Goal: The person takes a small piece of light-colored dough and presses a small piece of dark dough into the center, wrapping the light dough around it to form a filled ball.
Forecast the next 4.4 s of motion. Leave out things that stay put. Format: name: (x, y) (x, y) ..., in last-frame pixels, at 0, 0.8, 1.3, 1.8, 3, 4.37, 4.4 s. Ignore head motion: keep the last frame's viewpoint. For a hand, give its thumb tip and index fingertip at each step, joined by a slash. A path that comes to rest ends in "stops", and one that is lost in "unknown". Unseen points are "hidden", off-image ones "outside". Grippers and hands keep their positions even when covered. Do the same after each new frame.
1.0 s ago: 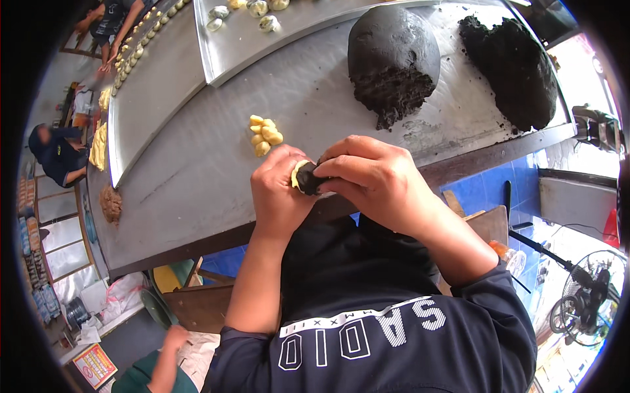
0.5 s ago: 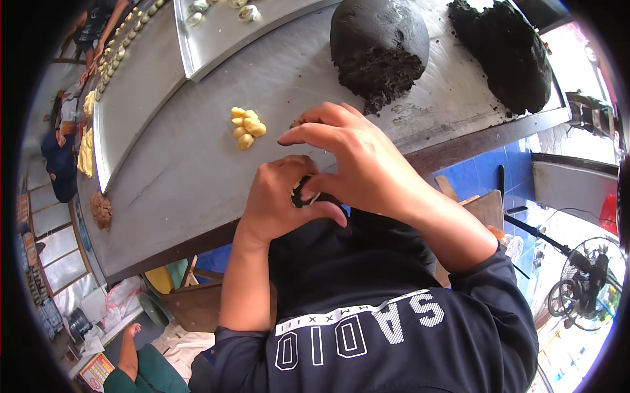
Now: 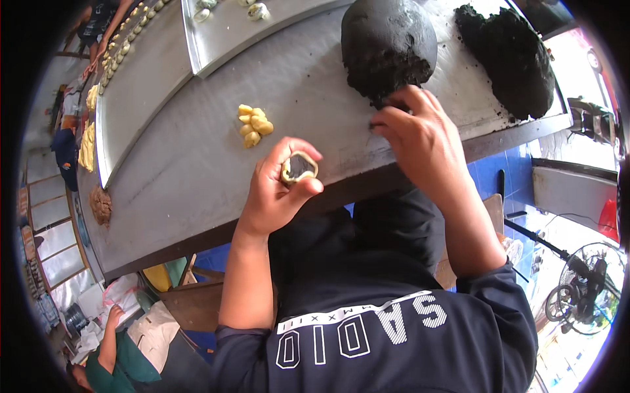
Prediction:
light dough wrapper / filled ball: (299, 169) (298, 166) (313, 194) (302, 194) hidden (298, 165) (297, 166)
small pinch of dark dough: hidden (351, 127) (326, 152) (305, 193) hidden hidden hidden
left hand: (320, 181)/(315, 161) (336, 176)/(314, 165) (350, 221)/(316, 189) (342, 197)/(318, 187) (308, 171)/(314, 151) (294, 175)/(292, 165) (293, 173)/(292, 165)
right hand: (388, 124)/(385, 116) (358, 130)/(353, 121) (322, 184)/(320, 154) (318, 188)/(306, 153) (367, 126)/(368, 111) (377, 146)/(370, 136) (370, 149)/(363, 139)

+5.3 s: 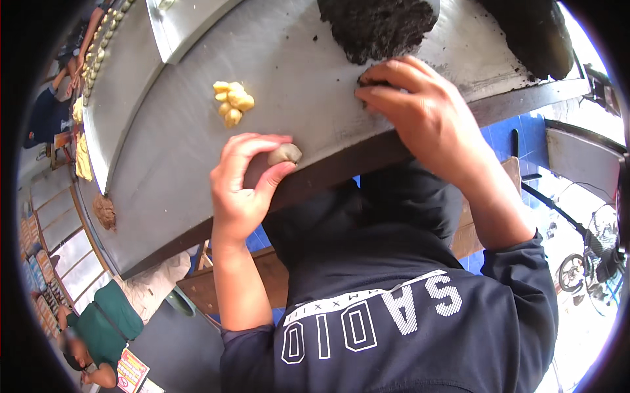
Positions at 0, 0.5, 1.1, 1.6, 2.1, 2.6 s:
small lump of dark dough: (372, 86) (322, 99) (331, 98) (375, 71) stops
small yellow dough piece: hidden hidden hidden hidden (247, 123) (261, 119)
left hand: (289, 159)/(275, 137) (299, 148)/(267, 111) (204, 87)/(198, 83) (226, 99)/(213, 91) (261, 127)/(247, 114) (262, 132)/(255, 112)
right hand: (382, 106)/(379, 99) (344, 137)/(337, 130) (348, 118)/(324, 107) (377, 95)/(369, 71) (396, 65)/(383, 27) (379, 79)/(363, 52)

